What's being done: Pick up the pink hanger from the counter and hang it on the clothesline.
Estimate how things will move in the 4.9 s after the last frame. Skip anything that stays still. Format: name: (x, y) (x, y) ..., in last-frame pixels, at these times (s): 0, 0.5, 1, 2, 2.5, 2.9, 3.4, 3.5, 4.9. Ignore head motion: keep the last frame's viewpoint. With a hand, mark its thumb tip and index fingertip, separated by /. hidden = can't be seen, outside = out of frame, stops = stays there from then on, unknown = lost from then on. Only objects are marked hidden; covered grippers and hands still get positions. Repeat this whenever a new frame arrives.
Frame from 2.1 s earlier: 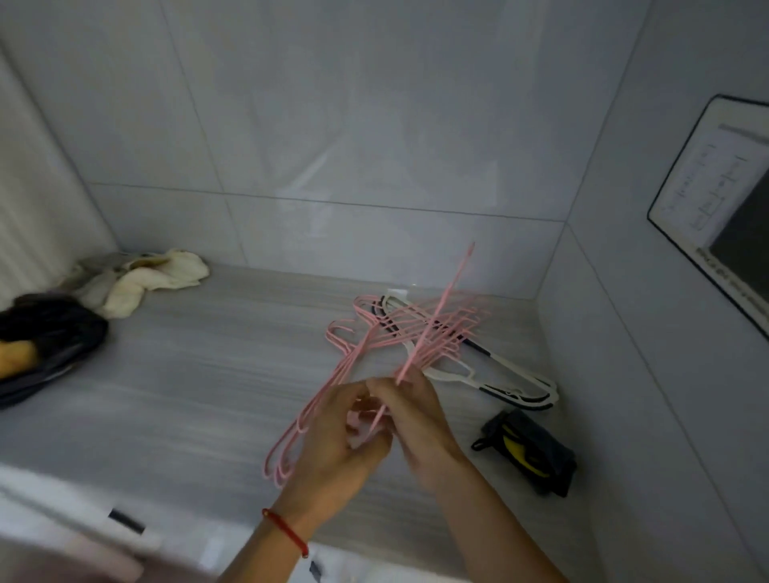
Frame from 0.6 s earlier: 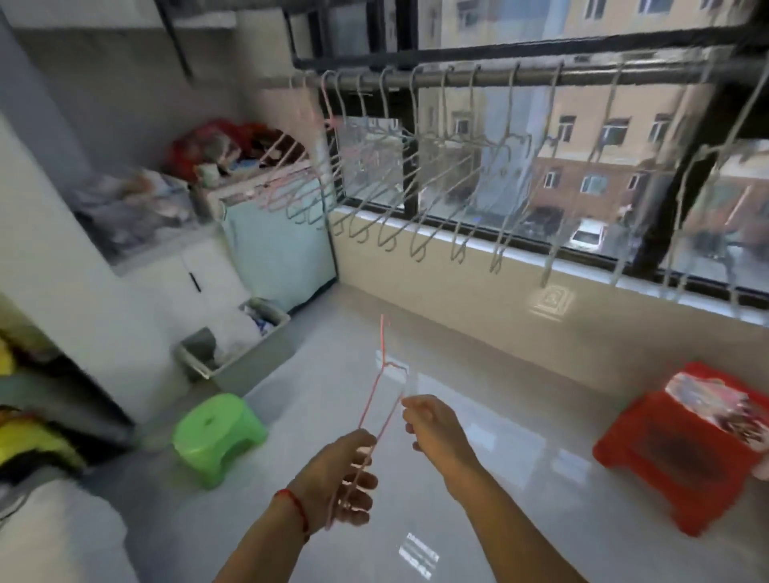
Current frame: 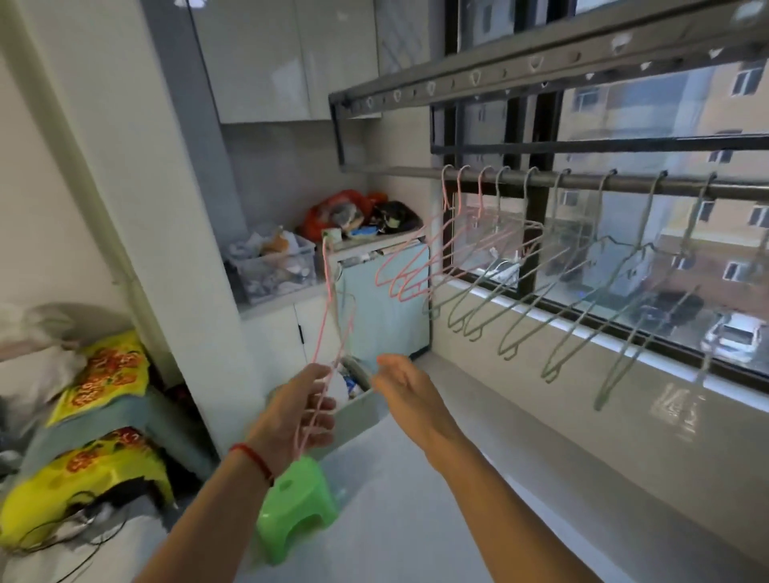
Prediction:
pink hanger: (328, 337) (359, 235) (400, 215) (410, 233) stops
left hand: (334, 370)/(333, 395) (343, 240)/(347, 246) (382, 223)/(387, 235) (437, 217)/(451, 212) outside unknown
right hand: (374, 374)/(374, 360) (373, 236)/(378, 228) (386, 236)/(388, 227) (447, 225)/(449, 211) unknown

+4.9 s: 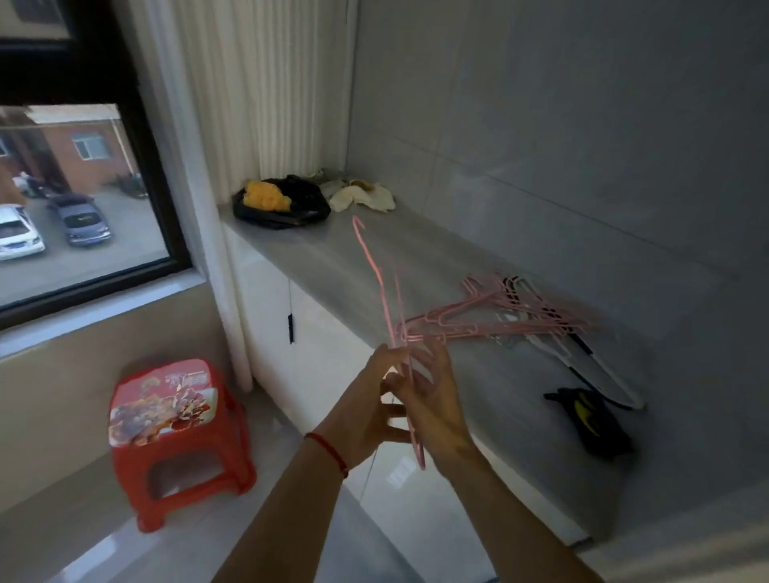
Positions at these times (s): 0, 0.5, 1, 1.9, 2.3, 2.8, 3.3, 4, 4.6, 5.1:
pink hanger: (396, 331) outside hidden hidden hidden hidden hidden hidden hidden hidden
left hand: (412, 353)/(421, 368) outside unknown
right hand: (393, 375)/(418, 334) outside unknown

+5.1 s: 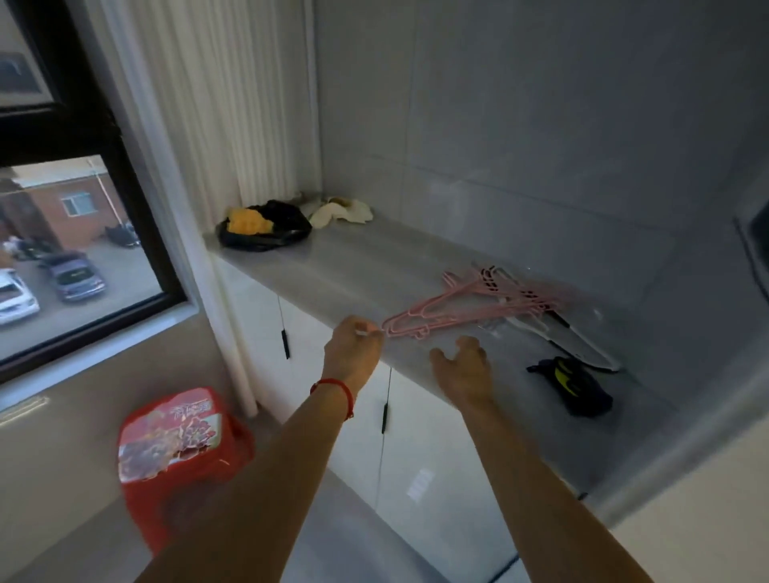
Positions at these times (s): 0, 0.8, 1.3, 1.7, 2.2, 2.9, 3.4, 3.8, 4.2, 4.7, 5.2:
pink hanger: (454, 307) (447, 285) (347, 312) (230, 452) hidden hidden hidden hidden hidden hidden hidden
left hand: (376, 332)/(377, 328) (402, 313)/(401, 307) (363, 344)/(380, 358) (234, 488)/(272, 501) unknown
right hand: (432, 349)/(459, 345) (440, 302)/(494, 295) (331, 376)/(351, 335) (262, 533)/(253, 495) outside unknown

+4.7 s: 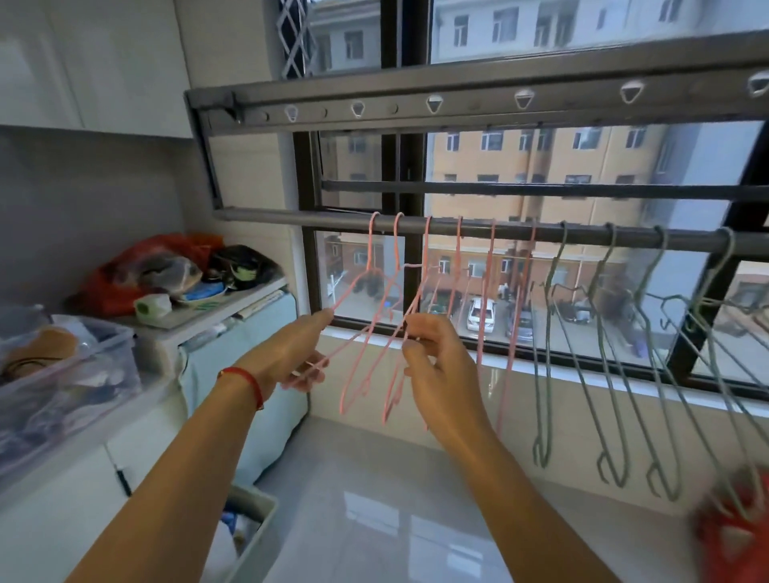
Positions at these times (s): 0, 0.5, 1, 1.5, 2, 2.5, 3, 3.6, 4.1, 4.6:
left hand: (330, 308)/(325, 330) (603, 392)/(634, 379) unknown
right hand: (412, 341)/(405, 317) (609, 406)/(604, 378) unknown

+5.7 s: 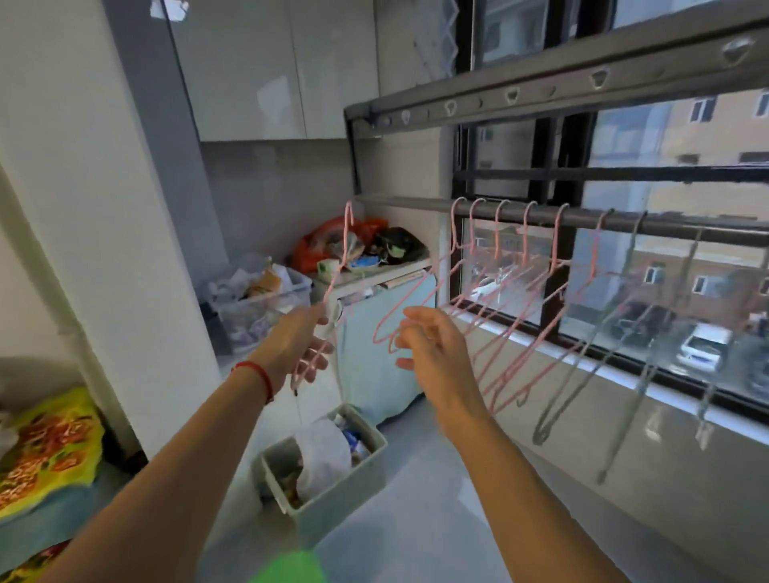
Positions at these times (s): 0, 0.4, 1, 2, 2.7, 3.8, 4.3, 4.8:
pink hanger: (333, 301) (396, 256) (414, 272) hidden hidden hidden hidden hidden
left hand: (323, 303)/(327, 325) (372, 254)/(376, 269) (391, 269)/(397, 283) unknown
right hand: (405, 327)/(401, 313) (408, 277)/(406, 266) (423, 289)/(420, 276) unknown

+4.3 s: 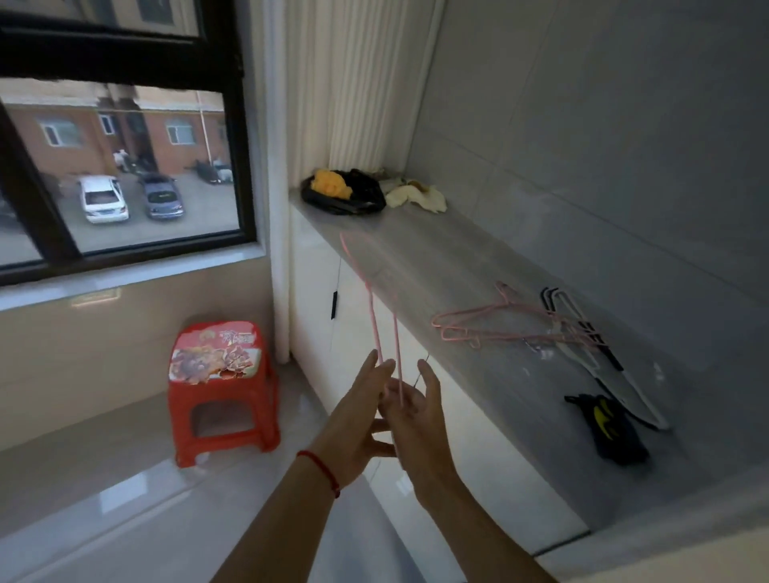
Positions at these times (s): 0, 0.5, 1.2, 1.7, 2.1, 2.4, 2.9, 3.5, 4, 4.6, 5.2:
pink hanger: (384, 331) outside hidden hidden hidden hidden hidden hidden hidden hidden hidden
left hand: (395, 360)/(397, 368) outside unknown
right hand: (377, 390)/(415, 357) outside unknown

